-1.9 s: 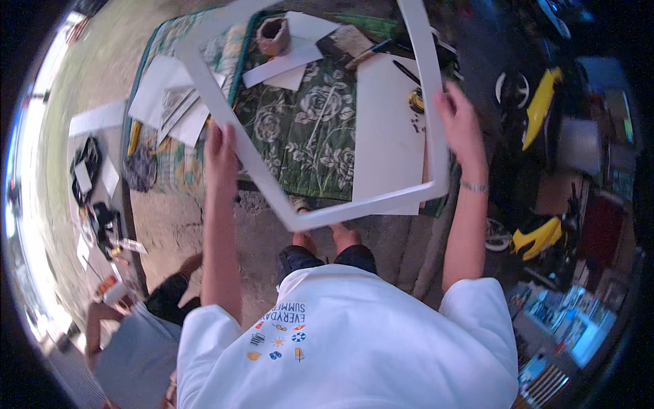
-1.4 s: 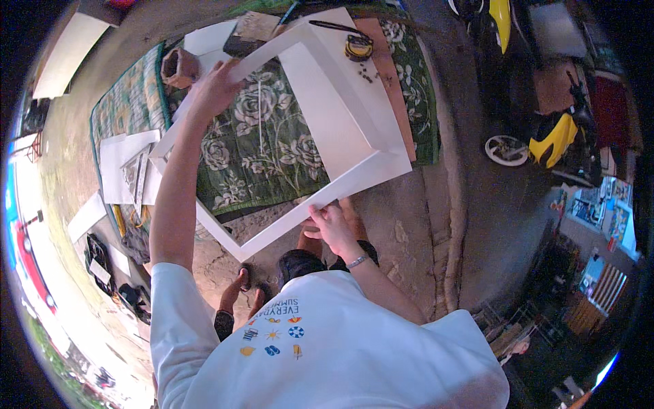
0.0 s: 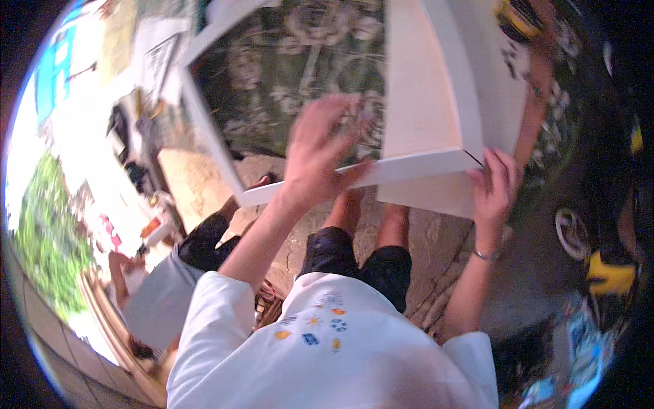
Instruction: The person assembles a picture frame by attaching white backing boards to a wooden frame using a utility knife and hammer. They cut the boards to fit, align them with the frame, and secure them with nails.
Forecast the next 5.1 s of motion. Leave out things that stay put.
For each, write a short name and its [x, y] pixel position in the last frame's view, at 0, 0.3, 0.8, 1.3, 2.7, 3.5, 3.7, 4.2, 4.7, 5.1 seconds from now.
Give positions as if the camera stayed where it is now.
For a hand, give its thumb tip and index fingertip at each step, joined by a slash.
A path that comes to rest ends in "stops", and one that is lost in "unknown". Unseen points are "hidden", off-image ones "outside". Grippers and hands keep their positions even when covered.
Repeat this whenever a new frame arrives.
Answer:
white and wood picture frame: [332, 72] [315, 86] [347, 109] [346, 82] [407, 93] [399, 91] [409, 92] [407, 95] [404, 93] [400, 90]
left hand: [367, 159]/[364, 109] [225, 143]/[209, 141] [259, 163]/[238, 154] [236, 124]/[224, 123] [449, 179]/[496, 155] [444, 177]/[484, 158] [446, 175]/[485, 155] [449, 182]/[491, 155] [450, 184]/[488, 155] [442, 180]/[486, 160]
right hand: [467, 168]/[486, 146] [465, 167]/[483, 139] [492, 195]/[514, 172] [477, 187]/[500, 169] [471, 183]/[483, 180] stops

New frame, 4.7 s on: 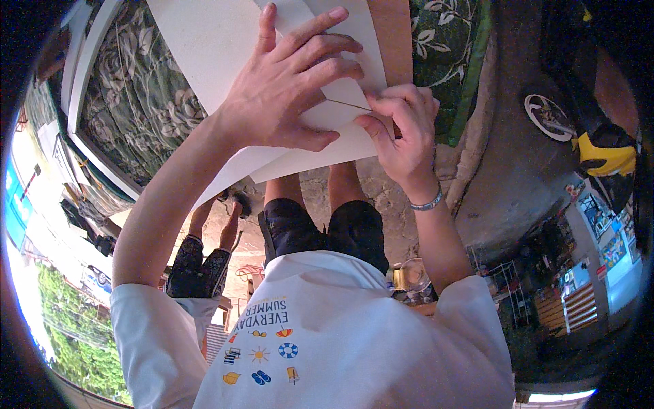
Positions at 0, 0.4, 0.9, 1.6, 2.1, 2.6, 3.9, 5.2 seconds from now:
white and wood picture frame: [209, 66] [207, 65] [200, 70] [166, 67] [171, 75] [179, 78] [181, 76] [186, 78]
left hand: [330, 129]/[360, 73] [320, 128]/[361, 79] [324, 128]/[363, 81] [343, 132]/[366, 73] [331, 137]/[363, 83] [333, 142]/[361, 88] [324, 131]/[356, 74] [326, 118]/[366, 73]
right hand: [355, 120]/[368, 106] [357, 119]/[371, 107] [361, 116]/[374, 109] [369, 109]/[374, 108] [397, 40]/[402, 35] unknown

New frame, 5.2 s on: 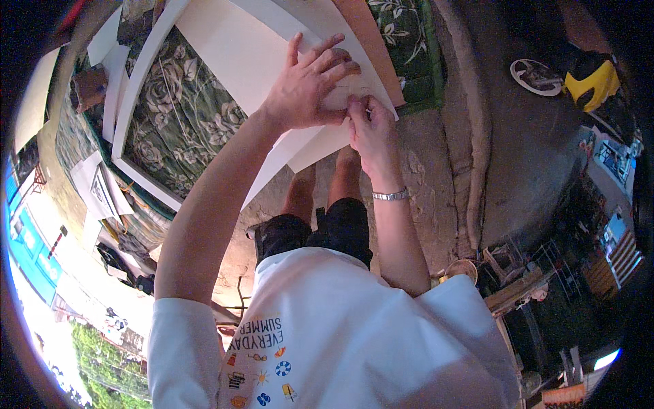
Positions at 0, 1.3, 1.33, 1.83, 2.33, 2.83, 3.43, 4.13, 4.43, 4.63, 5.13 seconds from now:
white and wood picture frame: [227, 97] [222, 86] [225, 87] [210, 97] [212, 104] [210, 95] [235, 89] [257, 82] [250, 82] [247, 83] [235, 93]
strip of masking tape: hidden hidden hidden hidden hidden [364, 6] [359, 87] stops
left hand: [340, 113]/[359, 70] [355, 115]/[361, 76] [355, 118]/[361, 77] [352, 136]/[358, 94] [352, 138]/[359, 99] [350, 134]/[358, 81] [342, 109]/[358, 57] [342, 105]/[368, 73] [341, 105]/[358, 74] [342, 106]/[357, 73] [340, 98]/[358, 70]
right hand: [350, 100]/[349, 116] [432, 89]/[436, 108] [441, 75]/[444, 95] unknown

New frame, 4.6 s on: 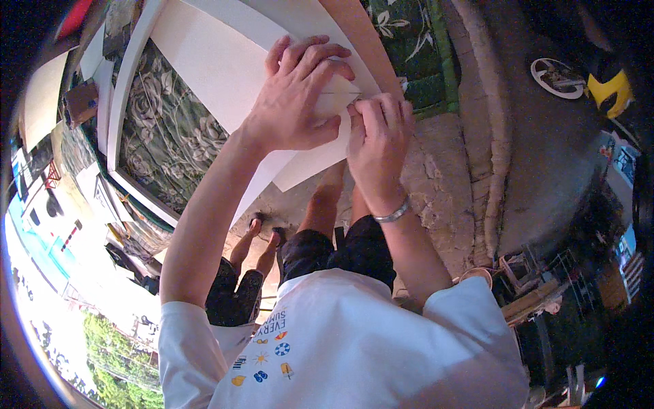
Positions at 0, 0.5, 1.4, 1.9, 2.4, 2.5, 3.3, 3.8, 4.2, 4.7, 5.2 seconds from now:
white and wood picture frame: [220, 94] [210, 105] [205, 113] [192, 124] [153, 159] [125, 186] [166, 210] [204, 151] [190, 149] [199, 138] [209, 145]
left hand: [331, 114]/[346, 74] [325, 105]/[346, 70] [338, 96]/[351, 51] [177, 189]/[158, 200] [164, 253]/[160, 240] [159, 278]/[154, 255] [173, 260]/[166, 250] [126, 166]/[113, 153] [127, 138]/[110, 132] [302, 213]/[289, 176] [309, 217]/[296, 182]
right hand: [351, 119]/[355, 104] [359, 103]/[348, 115] [377, 80]/[389, 88] [294, 51]/[319, 15] outside outside [187, 83]/[205, 78] [336, 168]/[342, 168] [299, 174]/[307, 180] [224, 108]/[257, 99] [132, 21]/outside

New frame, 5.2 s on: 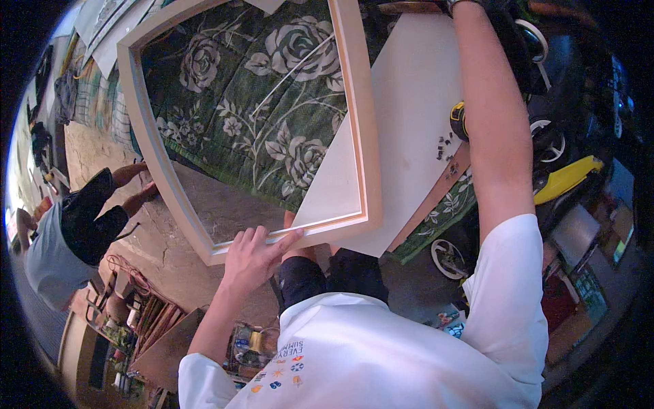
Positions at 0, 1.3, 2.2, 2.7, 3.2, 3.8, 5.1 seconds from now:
white and wood picture frame: [253, 118] [256, 142] [273, 148] [281, 158] [284, 161] [287, 159] [288, 172]
worn square metal block: hidden [568, 115] [368, 216] stops
left hand: [277, 252]/[302, 231] [278, 248]/[300, 227] [280, 252]/[299, 233] [283, 245]/[303, 224] [321, 245]/[326, 201] [358, 225]/[393, 199] [388, 215]/[395, 194]
right hand: outside [599, 117]/[583, 100] [403, 204]/[409, 202] [378, 223]/[383, 214] [380, 219]/[380, 217] [380, 221]/[380, 219] [400, 208]/[399, 203]

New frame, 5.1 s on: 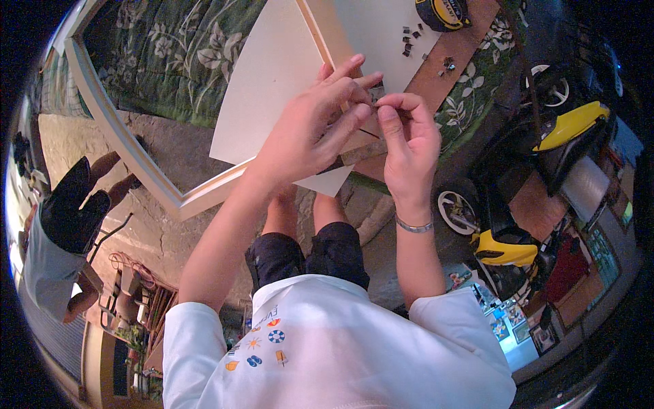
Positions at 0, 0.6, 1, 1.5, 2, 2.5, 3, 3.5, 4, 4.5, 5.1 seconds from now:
white and wood picture frame: [215, 70] [215, 70] [216, 72] [215, 74] [216, 81] [218, 83] [220, 84] [221, 85] [222, 86] [221, 86] [211, 62]
small metal V-nail: [374, 103] [369, 117] [369, 118] [362, 127] [375, 132] [358, 131] [361, 131] [361, 130] [360, 129] [360, 129] [353, 134]
left hand: [367, 117]/[373, 90] [361, 121]/[363, 115] [364, 121]/[362, 116] [294, 152]/[302, 116] [256, 189]/[292, 160] [258, 191]/[292, 159] [264, 192]/[292, 159] stops
right hand: [383, 106]/[382, 102] [374, 124]/[378, 116] [369, 129]/[376, 115] [366, 134]/[373, 123] [368, 136]/[375, 125] [359, 138]/[365, 124] [358, 138]/[364, 124] [358, 138]/[366, 123] [356, 137]/[367, 123] [356, 137]/[368, 122] [490, 88]/[490, 79]

